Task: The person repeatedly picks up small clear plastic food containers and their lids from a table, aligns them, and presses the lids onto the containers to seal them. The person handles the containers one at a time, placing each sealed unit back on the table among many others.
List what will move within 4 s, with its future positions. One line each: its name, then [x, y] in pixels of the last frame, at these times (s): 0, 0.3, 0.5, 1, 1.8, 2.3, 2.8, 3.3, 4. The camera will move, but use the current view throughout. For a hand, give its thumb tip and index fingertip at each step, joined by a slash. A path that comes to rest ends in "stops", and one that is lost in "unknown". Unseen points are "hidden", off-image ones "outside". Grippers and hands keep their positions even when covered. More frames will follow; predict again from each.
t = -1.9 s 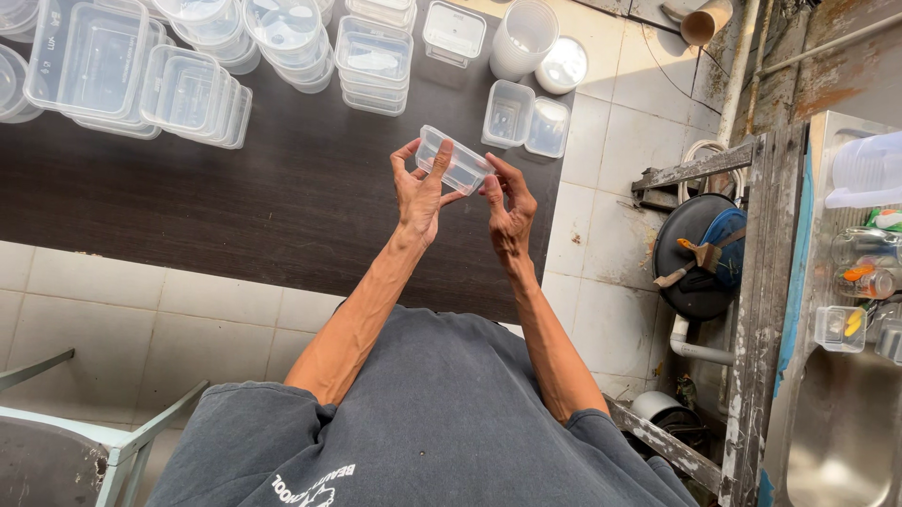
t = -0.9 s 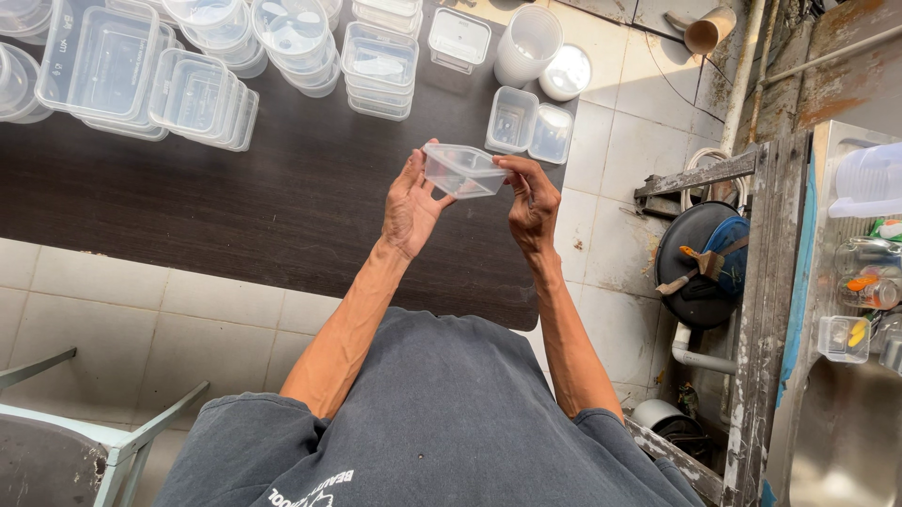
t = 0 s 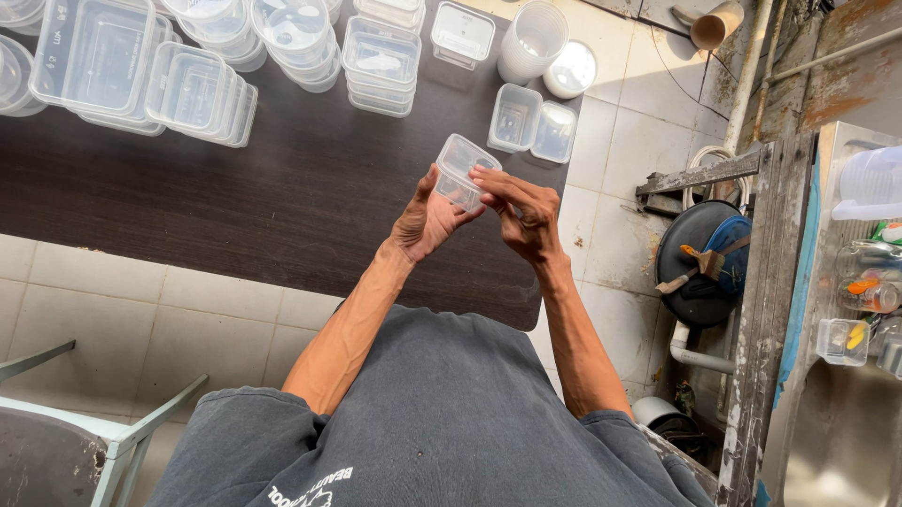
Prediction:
small clear rectangular container: [462, 182] [453, 175] [446, 172] [451, 178] [442, 178] [445, 188] [444, 191] [485, 186] [524, 156]
clear rectangular lid: [468, 163] [456, 161] [452, 159] [458, 158] [459, 158] [462, 180] [482, 177] [532, 193] [581, 164]
left hand: [432, 172]/[467, 161] [449, 186]/[445, 143] [458, 188]/[431, 146] [455, 193]/[434, 145] [475, 195]/[435, 158] [472, 223]/[455, 165] [443, 213]/[446, 149] [469, 184]/[468, 150] [529, 176]/[510, 139]
right hand: [484, 192]/[475, 183] [488, 189]/[477, 175] [473, 184]/[472, 174] [490, 176]/[486, 175] [444, 173]/[451, 166] [464, 164]/[474, 165] [492, 195]/[499, 161] [535, 215]/[550, 186] [602, 184]/[612, 173]

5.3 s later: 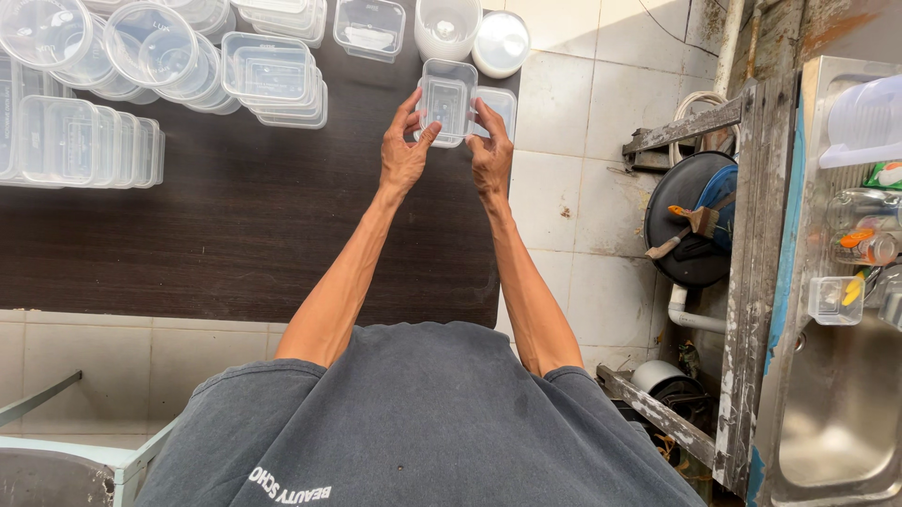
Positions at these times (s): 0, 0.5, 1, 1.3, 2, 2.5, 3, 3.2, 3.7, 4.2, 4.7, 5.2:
small clear rectangular container: [369, 31] [369, 31] [369, 31] [369, 31] [359, 21] [363, 21] [364, 25] [362, 25] [363, 31] outside [370, 133] [356, 243]
clear rectangular lid: [369, 23] [369, 23] [369, 23] [369, 23] [359, 15] [362, 15] [363, 19] [361, 19] [362, 25] outside [356, 148] [364, 225]
left hand: [444, 127]/[422, 90] [430, 143]/[406, 99] [372, 113]/[358, 70] [367, 88]/[351, 28] [343, 75]/[351, 13] [349, 74]/[359, 24] [360, 50]/[356, 23] [358, 48]/[348, 8] [342, 44]/[333, 33] [315, 10]/outside [307, 126]/[361, 109] [313, 226]/[362, 204]
right hand: [472, 139]/[478, 100] [445, 152]/[457, 109] [403, 110]/[393, 59] [376, 84]/[365, 29] [389, 73]/[373, 21] [378, 79]/[370, 30] [377, 74]/[362, 36] [376, 76]/[362, 39] [359, 72]/[361, 42] [361, 41]/[366, 6] [392, 189]/[372, 161] [383, 263]/[374, 248]

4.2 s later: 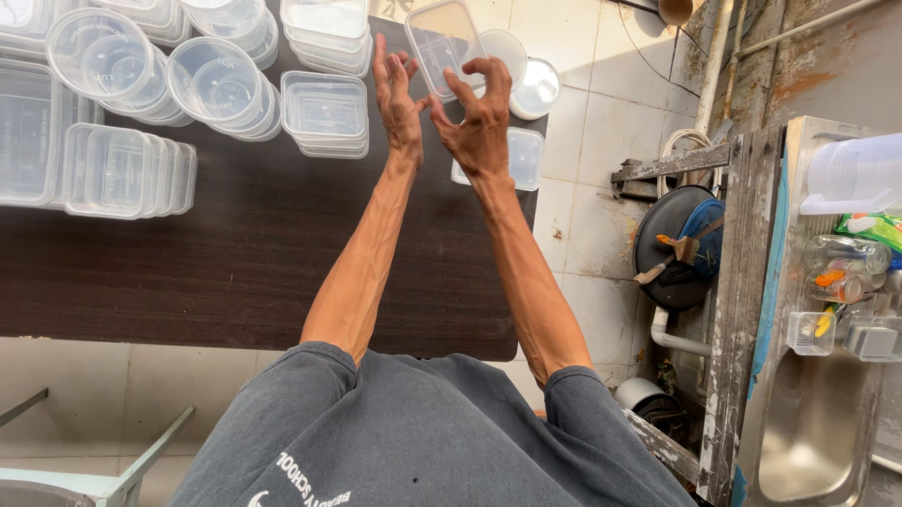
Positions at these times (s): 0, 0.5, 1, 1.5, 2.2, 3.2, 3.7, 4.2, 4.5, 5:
small clear rectangular container: [445, 55] [449, 204] [426, 308] [445, 338] [429, 313] [443, 302] [456, 326] [447, 313] [447, 310] [451, 298]
clear rectangular lid: [447, 46] [434, 217] [435, 289] [445, 324] [435, 301] [444, 293] [461, 303] [462, 296] [462, 293] [476, 290]
left hand: [390, 70]/[381, 41] [394, 191]/[434, 167] [386, 280]/[424, 253] [405, 303]/[437, 270] [392, 309]/[406, 255] [395, 280]/[435, 249] [420, 306]/[459, 272] [441, 317]/[433, 255] [445, 316]/[434, 256] [430, 318]/[434, 245]
right hand: [433, 100]/[444, 71] [469, 249]/[459, 226] [454, 317]/[449, 304] [500, 305]/[470, 307] [431, 339]/[430, 322] [473, 325]/[465, 322] [492, 297]/[471, 298] [472, 330]/[467, 320] [470, 332]/[470, 322] [502, 319]/[504, 310]

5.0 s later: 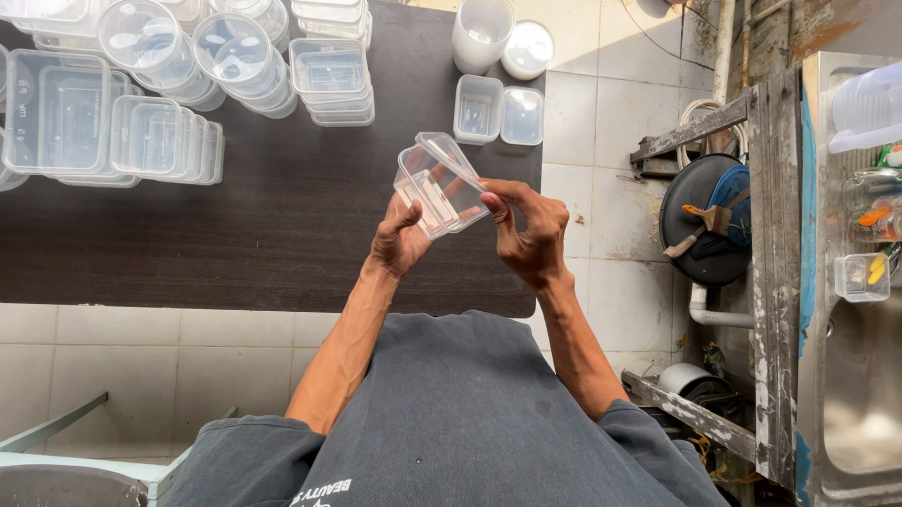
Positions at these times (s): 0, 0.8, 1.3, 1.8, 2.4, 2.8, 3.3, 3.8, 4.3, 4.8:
small clear rectangular container: [437, 193] [451, 177] [462, 135] [466, 116] [489, 92] [483, 106] [484, 106] [469, 106] stops
clear rectangular lid: [454, 162] [520, 170] [524, 120] [516, 115] [526, 115] stops
left hand: [416, 212]/[420, 154] [416, 167]/[429, 139] [446, 139]/[438, 111] [453, 122]/[436, 97] [473, 93]/[463, 74] [463, 111]/[450, 98] [465, 105]/[454, 96] [417, 129]/[415, 114] [311, 137]/[316, 88] [316, 119]/[306, 77]
right hand: [485, 197]/[487, 188] [561, 196]/[550, 192] [549, 138]/[540, 141] [543, 130]/[542, 127] [525, 100]/[515, 87] [493, 117]/[511, 99] [491, 122]/[509, 104] [480, 111]/[498, 86] [348, 118]/[344, 75] [338, 115]/[335, 73]

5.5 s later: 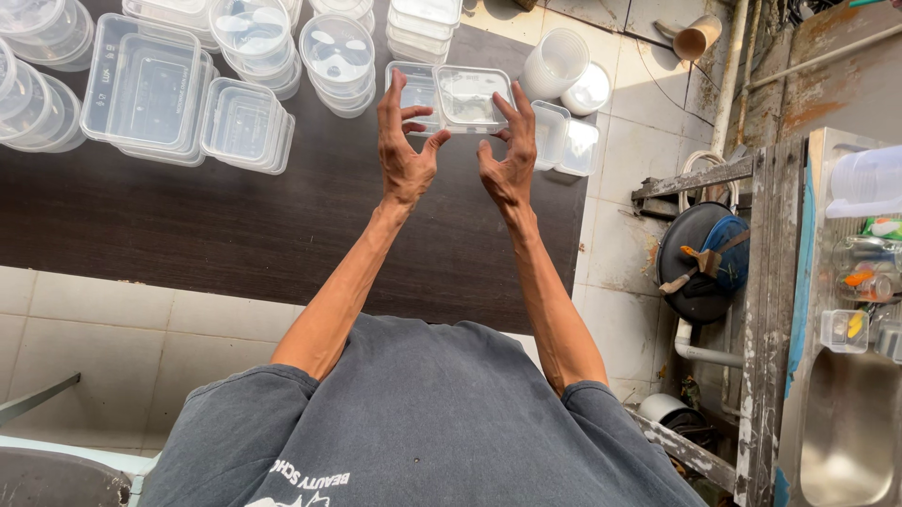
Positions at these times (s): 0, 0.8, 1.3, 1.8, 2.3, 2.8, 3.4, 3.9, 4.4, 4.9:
small clear rectangular container: [472, 103] [456, 158] [444, 191] [447, 218] [458, 218] [466, 212] [448, 208] [442, 208] [446, 207] [463, 215]
clear rectangular lid: [474, 94] [461, 154] [439, 182] [462, 199] [466, 208] [469, 205] [457, 198] [447, 192] [451, 189] [491, 195]
left hand: [456, 135]/[400, 77] [412, 146]/[440, 133] [415, 204]/[430, 147] [442, 229]/[434, 179] [452, 236]/[453, 174] [427, 192]/[448, 175] [450, 219]/[430, 174] [461, 220]/[415, 186] [467, 225]/[413, 168] [454, 230]/[461, 187]
right hand: [486, 145]/[495, 96] [490, 186]/[473, 147] [474, 242]/[448, 189] [492, 224]/[471, 210] [480, 243]/[476, 228] [501, 227]/[489, 217] [459, 232]/[460, 214] [484, 207]/[474, 203] [490, 213]/[482, 207] [533, 211]/[521, 203]

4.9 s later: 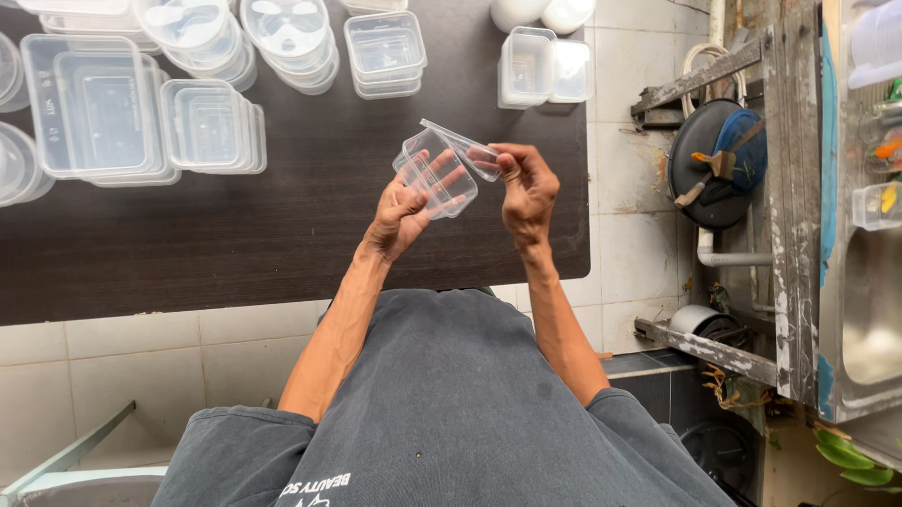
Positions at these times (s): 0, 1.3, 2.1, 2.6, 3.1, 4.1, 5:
small clear rectangular container: [434, 176] [502, 146] stops
clear rectangular lid: [464, 148] [551, 156] [556, 150] [547, 157] stops
small clear container with lid: [385, 46] [385, 46] [385, 46] [385, 46] [385, 46] [382, 47] [396, 164]
left hand: [426, 194]/[427, 146] [497, 147]/[489, 130] [510, 154]/[496, 142] [505, 157]/[488, 143] [402, 138]/[384, 102] [355, 102]/[307, 46] [360, 158]/[368, 136]
right hand: [504, 155]/[491, 149] [588, 170]/[588, 167] [592, 165]/[590, 164] [590, 163]/[594, 160] [481, 142]/[482, 115] [402, 92]/[398, 39] [434, 182]/[390, 151]

